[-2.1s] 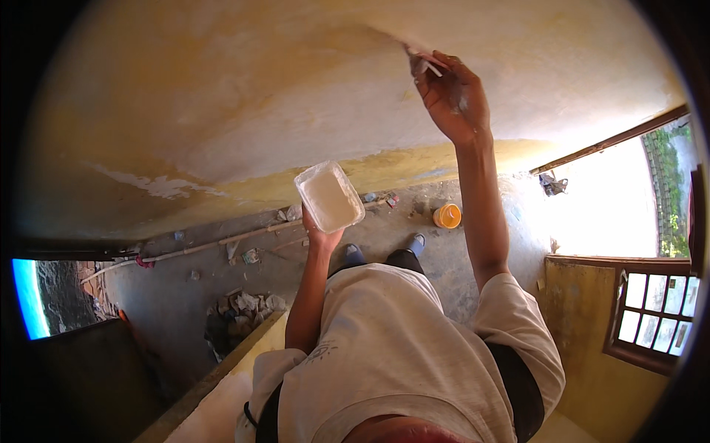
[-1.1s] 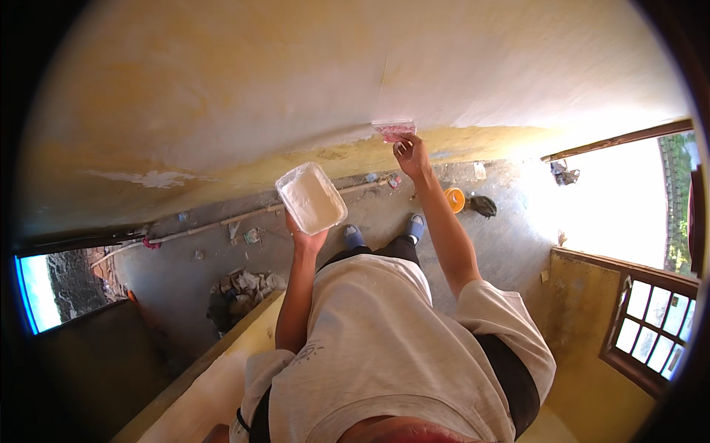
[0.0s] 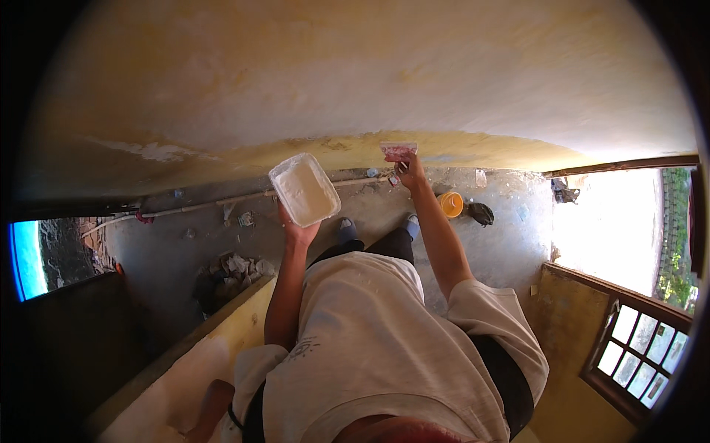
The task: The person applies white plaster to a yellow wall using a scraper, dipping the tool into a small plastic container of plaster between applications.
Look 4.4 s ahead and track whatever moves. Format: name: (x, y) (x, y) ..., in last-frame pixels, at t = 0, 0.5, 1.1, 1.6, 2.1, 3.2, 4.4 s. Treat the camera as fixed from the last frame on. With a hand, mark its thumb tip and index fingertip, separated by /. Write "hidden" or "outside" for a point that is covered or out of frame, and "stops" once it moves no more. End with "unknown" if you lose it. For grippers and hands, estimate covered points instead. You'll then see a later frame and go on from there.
small plastic plaster container: (305, 190) (321, 177) (336, 189) (352, 195) (355, 185) (338, 172) (328, 171)
red plaster scraper: (399, 152) (460, 36) (357, 186) (350, 194) (370, 181) (409, 129) (484, 41)
left hand: (282, 195)/(300, 180) (299, 178)/(317, 165) (305, 178)/(338, 166) (320, 182)/(356, 174) (325, 172)/(361, 162) (311, 166)/(333, 153) (304, 169)/(325, 156)
right hand: (406, 150)/(404, 151) (494, 44)/(467, 41) (367, 176)/(374, 178) (362, 186)/(359, 188) (379, 184)/(381, 188) (426, 137)/(418, 132) (506, 47)/(495, 45)

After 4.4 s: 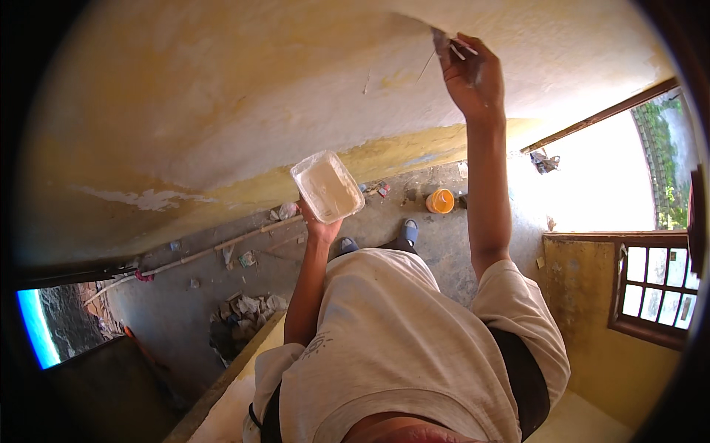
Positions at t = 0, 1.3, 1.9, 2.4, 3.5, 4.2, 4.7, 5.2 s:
small plastic plaster container: (327, 187) (315, 187) (308, 192) stops
red plaster scraper: (446, 39) (352, 121) (380, 102) (383, 15) (361, 122) (382, 49) (349, 73) (362, 123)
left hand: (304, 190)/(321, 174) (292, 191)/(307, 174) (286, 197)/(300, 179) (288, 195)/(303, 179) (282, 200)/(297, 182) stops
right hand: (465, 40)/(455, 40) (372, 112)/(361, 113) (399, 103)/(389, 102) (412, 13)/(397, 15) (376, 121)/(367, 121) (407, 58)/(391, 54) (367, 68)/(361, 73) (378, 127)/(368, 125)

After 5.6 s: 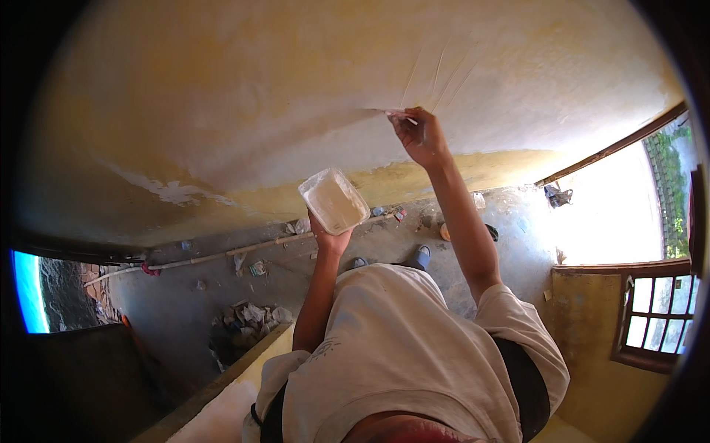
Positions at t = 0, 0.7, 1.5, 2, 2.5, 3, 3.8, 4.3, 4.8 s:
small plastic plaster container: (334, 202) (334, 200) (344, 196) (343, 194) (343, 194) (347, 191) (345, 200) stops
red plaster scraper: (396, 113) (404, 164) (491, 53) (406, 141) (462, 90) (418, 144) (406, 158) (468, 45) (415, 168)
left hand: (311, 204)/(327, 190) (312, 203)/(328, 189) (323, 196)/(340, 184) (320, 196)/(337, 183) (323, 194)/(339, 181) (324, 193)/(341, 179) (324, 201)/(340, 188) (326, 197)/(342, 184) (320, 199)/(337, 185)
right hand: (411, 111)/(403, 113) (410, 166)/(407, 166) (515, 76)/(499, 66) (419, 142)/(414, 142) (484, 106)/(472, 97) (437, 140)/(429, 142) (424, 153)/(417, 154) (496, 65)/(480, 50) (424, 161)/(412, 162)

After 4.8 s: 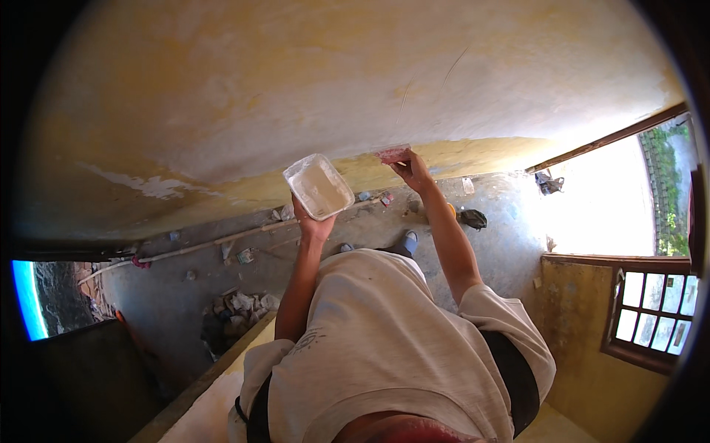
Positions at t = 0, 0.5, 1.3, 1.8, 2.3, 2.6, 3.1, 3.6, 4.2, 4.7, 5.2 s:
small plastic plaster container: (318, 186) (331, 184) (317, 194) (321, 191) (320, 194) (328, 190) (323, 194) (320, 192) (324, 189) (351, 180) (361, 185)
red plaster scraper: (394, 155) (454, 26) (373, 104) (443, 117) (380, 129) (506, 53) (372, 155) (444, 63) (365, 154) (437, 80) (455, 123)
left hand: (295, 190)/(313, 175) (308, 185)/(327, 171) (294, 194)/(312, 179) (299, 192)/(317, 178) (298, 194)/(316, 180) (304, 191)/(322, 178) (299, 194)/(317, 180) (297, 194)/(315, 180) (301, 190)/(318, 176) (326, 183)/(341, 169) (340, 191)/(352, 174)
right hand: (403, 148)/(391, 150) (490, 40)/(467, 26) (398, 104)/(387, 102) (458, 129)/(448, 117) (394, 123)/(385, 124) (520, 76)/(510, 61) (385, 149)/(375, 150) (471, 81)/(464, 69) (380, 151)/(373, 152) (459, 86)/(447, 81) (469, 131)/(459, 124)

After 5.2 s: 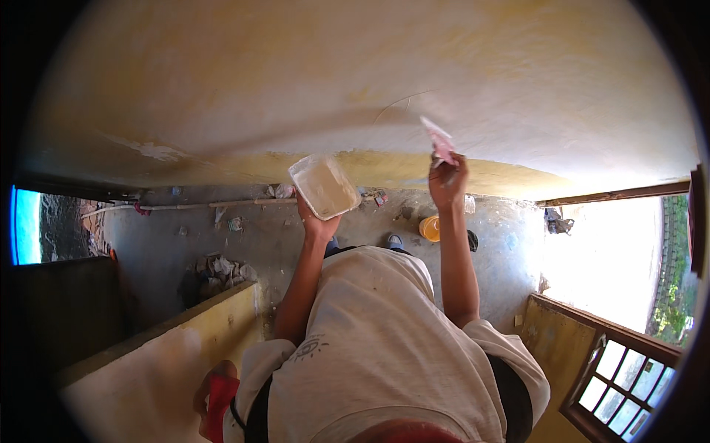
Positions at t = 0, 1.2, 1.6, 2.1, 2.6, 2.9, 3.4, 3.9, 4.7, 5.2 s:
small plastic plaster container: (324, 186) (327, 186) (282, 196) (294, 185) (277, 193) (266, 197) (295, 180) (276, 193) (335, 183) (305, 201)
red plaster scraper: (439, 140) (479, 133) (339, 157) (447, 92) (346, 161) (350, 138) (434, 136) (355, 147) (527, 135) (369, 146)
left hand: (300, 188)/(319, 174) (299, 188)/(318, 173) (259, 200)/(276, 185) (269, 181)/(288, 170) (253, 192)/(272, 180) (241, 200)/(258, 187) (271, 176)/(291, 165) (254, 192)/(271, 180) (309, 183)/(327, 170) (281, 208)/(296, 192)
right hand: (454, 151)/(445, 141) (489, 149)/(478, 132) (353, 156)/(345, 155) (470, 117)/(457, 101) (355, 164)/(349, 161) (357, 137)/(350, 137) (442, 154)/(436, 143) (366, 152)/(360, 152) (530, 150)/(522, 131) (385, 150)/(378, 150)

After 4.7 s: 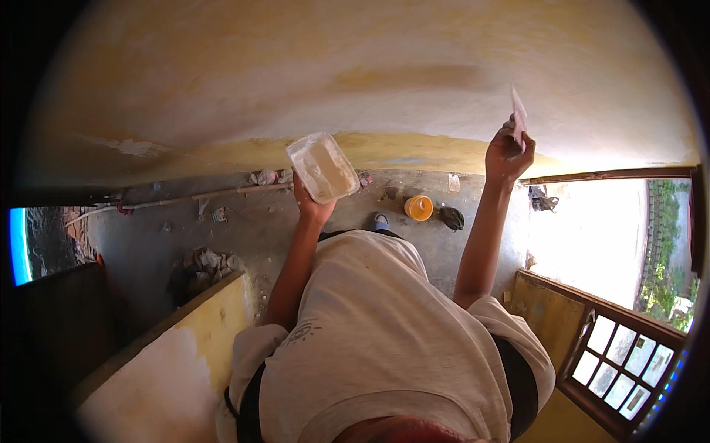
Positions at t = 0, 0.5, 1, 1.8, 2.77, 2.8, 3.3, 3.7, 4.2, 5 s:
small plastic plaster container: (323, 167) (292, 187) (330, 169) (253, 194) (251, 182) (249, 185) (280, 166) (270, 173) (278, 171) (254, 182)
red plaster scraper: (519, 117) (355, 128) (494, 95) (314, 136) (309, 136) (306, 132) (436, 90) (346, 140) (384, 108) (310, 139)
left hand: (296, 168)/(314, 154) (268, 195)/(282, 177) (303, 173)/(321, 156) (230, 204)/(243, 185) (229, 186)/(246, 172) (227, 187)/(244, 173) (255, 164)/(272, 152) (246, 173)/(264, 160) (254, 174)/(271, 159) (231, 185)/(248, 169)
right hand: (522, 132)/(513, 114) (371, 131)/(364, 132) (509, 113)/(494, 100) (324, 129)/(316, 130) (322, 137)/(316, 135) (322, 135)/(316, 133) (450, 114)/(436, 94) (362, 141)/(358, 138) (401, 114)/(388, 107) (325, 138)/(319, 136)

